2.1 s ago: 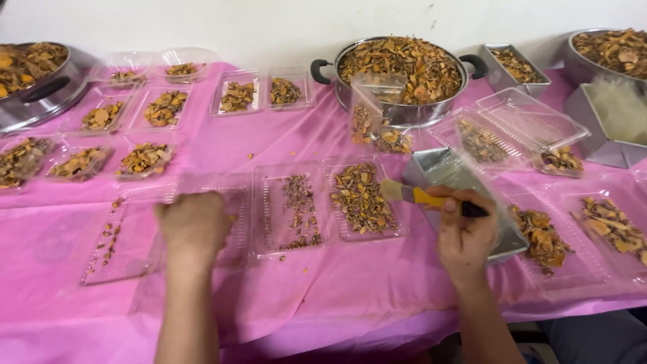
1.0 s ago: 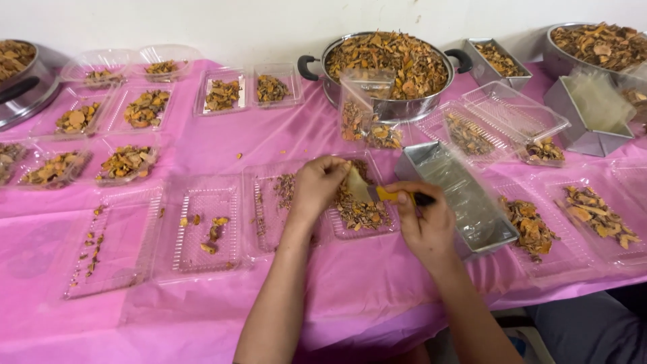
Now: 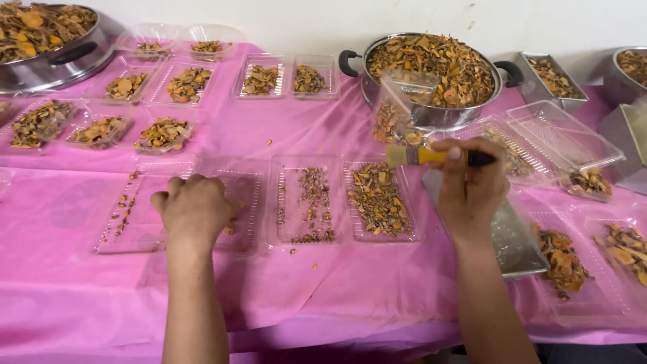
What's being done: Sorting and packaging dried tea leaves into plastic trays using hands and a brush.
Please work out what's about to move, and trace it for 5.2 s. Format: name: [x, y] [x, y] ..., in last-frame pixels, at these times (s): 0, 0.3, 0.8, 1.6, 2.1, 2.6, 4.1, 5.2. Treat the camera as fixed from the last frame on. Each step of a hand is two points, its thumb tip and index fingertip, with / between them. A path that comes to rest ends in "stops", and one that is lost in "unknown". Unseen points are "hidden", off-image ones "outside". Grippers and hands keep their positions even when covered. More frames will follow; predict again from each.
brush with yellow and black handle: [437, 156] [427, 155] [428, 159] [437, 175] [475, 168] [438, 191] [505, 207] [449, 191]
dried orange slice: hidden hidden hidden [363, 159] [375, 160] [372, 164] [213, 227] [213, 227]
left hand: [235, 201]/[227, 199] [361, 185]/[359, 178] [383, 174]/[376, 173] [360, 159]/[366, 157] [368, 163]/[377, 161] [369, 166]/[375, 165] [374, 178]/[373, 189] [371, 162]/[375, 154]
right hand: [457, 149]/[462, 147] [442, 150]/[447, 150] [440, 147]/[443, 147] [451, 167]/[452, 169] [504, 178]/[506, 173] [451, 186]/[450, 178] [536, 203]/[552, 203] [457, 192]/[465, 191]

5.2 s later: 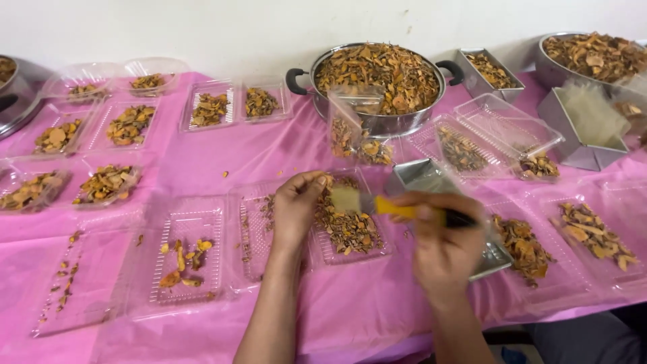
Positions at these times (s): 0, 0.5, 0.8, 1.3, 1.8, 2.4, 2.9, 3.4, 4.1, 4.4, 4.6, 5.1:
brush with yellow and black handle: [402, 209] [414, 168] [387, 156] [369, 179] [382, 174] [380, 178] [376, 174] [368, 189] [378, 180] [382, 179] [378, 180] [385, 180]
left hand: [328, 183]/[330, 174] [197, 239]/[199, 237] [277, 216]/[277, 212] [317, 202]/[315, 197] [329, 189]/[326, 187] [333, 212]/[334, 190] [334, 200]/[338, 195] [318, 178]/[318, 170] [182, 254]/[178, 251] [256, 208]/[260, 208] [324, 208]/[325, 209] [329, 193]/[329, 193]
right hand: [410, 209]/[418, 207] [433, 161]/[445, 157] [406, 147]/[412, 145] [375, 175]/[379, 172] [391, 166]/[396, 165] [389, 169]/[394, 169] [384, 167]/[388, 166] [397, 180]/[402, 175] [392, 174]/[394, 169] [393, 169]/[396, 166] [387, 171]/[391, 169] [393, 179]/[388, 176]

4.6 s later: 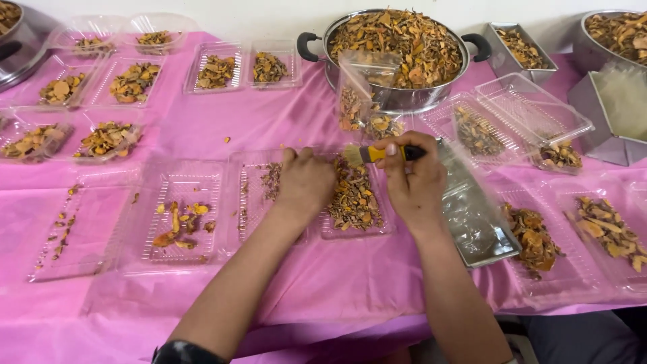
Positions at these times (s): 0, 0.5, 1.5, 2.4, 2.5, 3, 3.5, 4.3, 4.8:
brush with yellow and black handle: [382, 154] [389, 153] [376, 157] [394, 147] [393, 148] [382, 186] [415, 186] [422, 189] [434, 201]
small dried orange piece: hidden [332, 164] [316, 128] hidden hidden hidden hidden hidden hidden
small dried orange piece: hidden hidden hidden hidden hidden [335, 162] [344, 178] hidden hidden
left hand: [325, 182]/[326, 183] [331, 167]/[332, 167] [315, 139]/[329, 136] [335, 184]/[333, 182] [335, 181]/[335, 182] [334, 170]/[341, 155] [343, 179]/[348, 166] [179, 220]/[190, 214] [320, 197]/[322, 195]
right hand: [394, 145]/[398, 143] [398, 152]/[394, 150] [406, 151]/[405, 148] [410, 140]/[414, 140] [408, 141]/[412, 140] [405, 185]/[413, 180] [436, 199]/[444, 191] [438, 195]/[447, 183] [453, 206]/[460, 199]

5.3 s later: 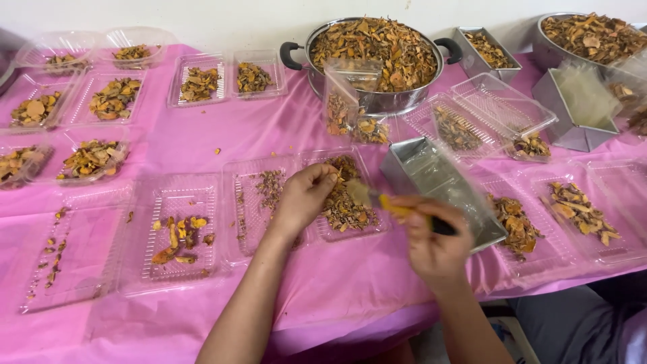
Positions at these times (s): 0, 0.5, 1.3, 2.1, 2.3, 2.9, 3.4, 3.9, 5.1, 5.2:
brush with yellow and black handle: [399, 207] [374, 210] [439, 205] [382, 196] [408, 198] [413, 203] [434, 201] [409, 200] [440, 199] [442, 199]
small dried orange piece: [335, 177] [322, 170] hidden hidden hidden hidden hidden hidden hidden hidden
left hand: [336, 180]/[340, 177] [313, 176]/[320, 169] [337, 183]/[338, 186] [345, 178]/[348, 170] [343, 180]/[346, 171] [259, 225]/[263, 213] [335, 192]/[336, 192] [337, 177]/[343, 171] [324, 162]/[316, 161] [329, 158]/[320, 159]
right hand: [407, 212]/[413, 207] [381, 210]/[387, 206] [462, 210]/[467, 208] [400, 205]/[408, 199] [410, 203]/[416, 197] [432, 201]/[435, 197] [456, 204]/[461, 201] [417, 213]/[422, 209] [458, 201]/[463, 198] [462, 203]/[467, 200]

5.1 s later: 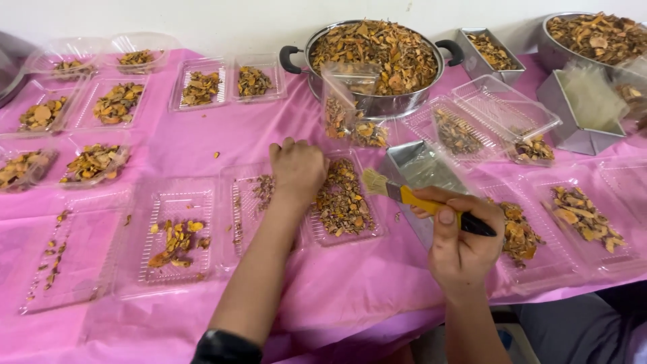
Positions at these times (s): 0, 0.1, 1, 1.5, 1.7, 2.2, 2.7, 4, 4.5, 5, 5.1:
brush with yellow and black handle: [425, 203] [427, 204] [402, 193] [374, 202] [393, 189] [408, 197] [433, 204] [423, 217] [443, 226] [425, 213] [428, 215]
left hand: [318, 165]/[311, 164] [323, 161]/[315, 162] [333, 166]/[338, 157] [332, 164]/[342, 152] [332, 161]/[340, 153] [197, 233]/[204, 223] [311, 196]/[312, 198] [156, 249]/[161, 242] [324, 221]/[326, 223] [332, 234]/[323, 231] [328, 225]/[323, 229]
right hand: [442, 206]/[448, 202] [446, 208]/[452, 205] [415, 201]/[421, 196] [393, 201]/[402, 196] [411, 200]/[416, 190] [425, 200]/[430, 189] [456, 207]/[460, 201] [437, 224]/[442, 210] [463, 235]/[475, 223] [444, 220]/[452, 211] [445, 219]/[453, 210]

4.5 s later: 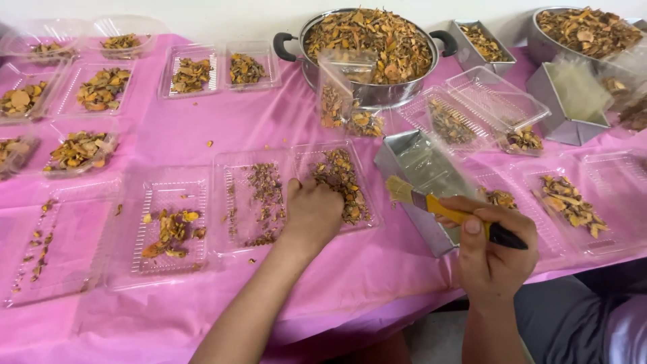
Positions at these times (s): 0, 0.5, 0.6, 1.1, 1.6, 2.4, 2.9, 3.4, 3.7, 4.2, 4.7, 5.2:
brush with yellow and black handle: [450, 212] [433, 200] [436, 201] [381, 218] [370, 209] [423, 208] [409, 197] [392, 196] [375, 205] [382, 194] [343, 199] [414, 206]
small dried orange piece: hidden hidden hidden [330, 174] [318, 169] hidden hidden hidden hidden hidden hidden hidden
dried tan slice: hidden hidden hidden hidden hidden hidden [339, 170] [330, 160] [328, 162] [321, 159] [313, 157] hidden
left hand: [325, 211]/[327, 214] [333, 224]/[323, 221] [329, 215]/[323, 219] [333, 177]/[339, 170] [324, 176]/[332, 167] [321, 206]/[324, 211] [331, 173]/[341, 160] [324, 164]/[332, 150] [320, 160]/[327, 147] [323, 160]/[332, 156] [312, 158]/[317, 156] [221, 219]/[229, 208]
right hand: [471, 221]/[481, 209] [452, 206]/[459, 197] [453, 206]/[460, 196] [402, 234]/[402, 221] [398, 226]/[398, 221] [443, 220]/[447, 209] [431, 211]/[433, 199] [410, 204]/[417, 199] [380, 209]/[388, 205] [403, 206]/[407, 200] [366, 217]/[362, 199] [436, 218]/[439, 199]

